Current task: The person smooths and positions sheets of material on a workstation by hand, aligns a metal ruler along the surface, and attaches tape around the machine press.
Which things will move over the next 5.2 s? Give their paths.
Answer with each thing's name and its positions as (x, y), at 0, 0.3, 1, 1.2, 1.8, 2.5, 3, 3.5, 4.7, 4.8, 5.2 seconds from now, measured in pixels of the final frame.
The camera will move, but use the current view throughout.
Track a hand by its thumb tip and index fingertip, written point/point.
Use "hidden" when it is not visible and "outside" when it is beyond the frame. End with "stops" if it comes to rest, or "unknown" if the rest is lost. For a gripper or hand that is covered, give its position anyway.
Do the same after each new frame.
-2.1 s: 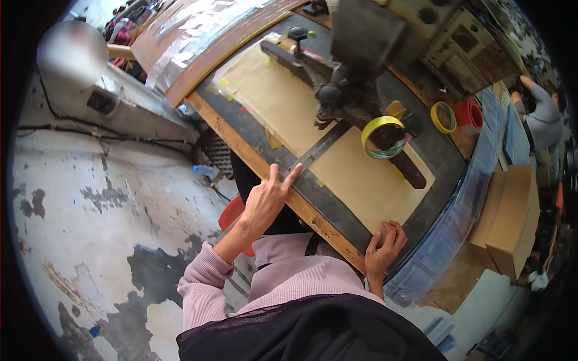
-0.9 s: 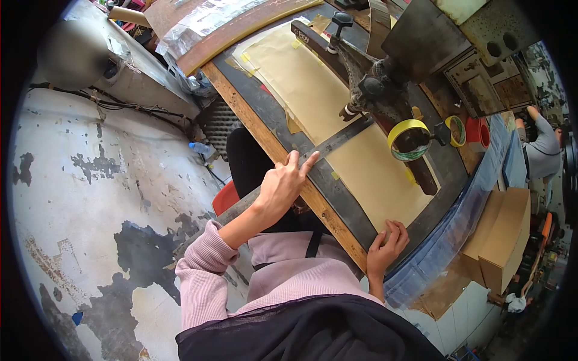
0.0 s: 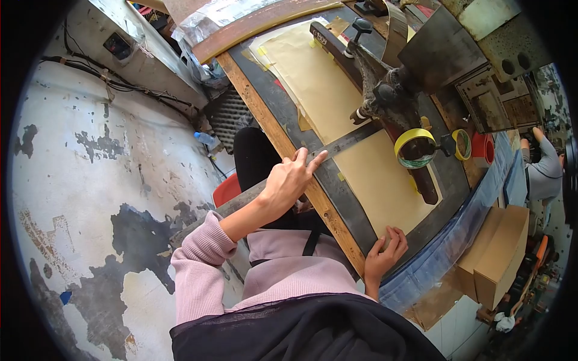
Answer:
long metal ruler: (312, 160) (311, 159) (263, 189) (263, 190) (259, 194) (261, 192) (265, 188) (265, 187) (315, 161) stops

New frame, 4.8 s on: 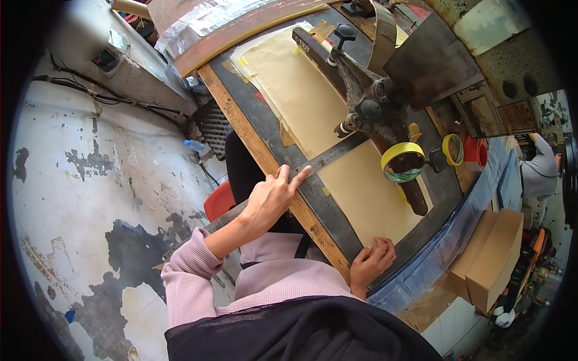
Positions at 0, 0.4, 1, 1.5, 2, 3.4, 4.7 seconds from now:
long metal ruler: (298, 177) (298, 176) (301, 171) (312, 168) (300, 168) (308, 167) (315, 168)

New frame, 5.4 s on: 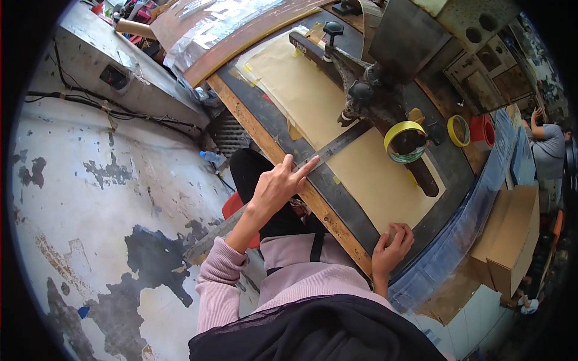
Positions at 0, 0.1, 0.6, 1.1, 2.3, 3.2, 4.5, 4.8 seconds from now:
long metal ruler: (303, 165) (301, 166) (300, 168) (300, 170) (305, 169) (305, 167) (326, 155) (321, 156)
right hand: (388, 233)/(393, 225) (388, 233)/(393, 226) (389, 233)/(395, 226) (389, 233)/(395, 226) (390, 234)/(396, 227) (390, 234)/(396, 227) (469, 206)/(468, 196) (441, 130)/(438, 124)

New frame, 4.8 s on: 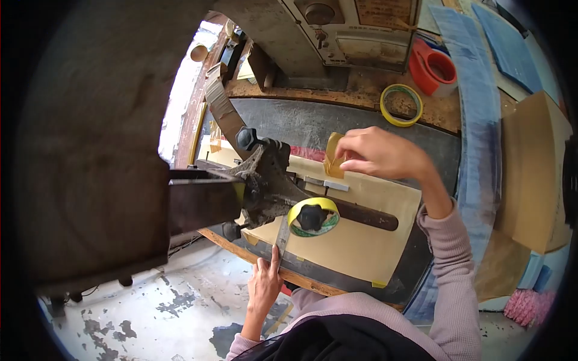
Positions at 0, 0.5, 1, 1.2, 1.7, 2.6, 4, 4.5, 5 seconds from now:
small grey metal bar: (313, 180) (311, 179) (310, 176) (309, 175) (314, 178) (313, 177) hidden hidden (290, 172)
right hand: (345, 168)/(343, 157) (320, 187)/(303, 175) (320, 180)/(305, 170) (316, 178)/(305, 169) (314, 174)/(304, 171) (306, 171)/(302, 167) (344, 181)/(329, 176) (316, 175)/(305, 166) (293, 176)/(298, 168)

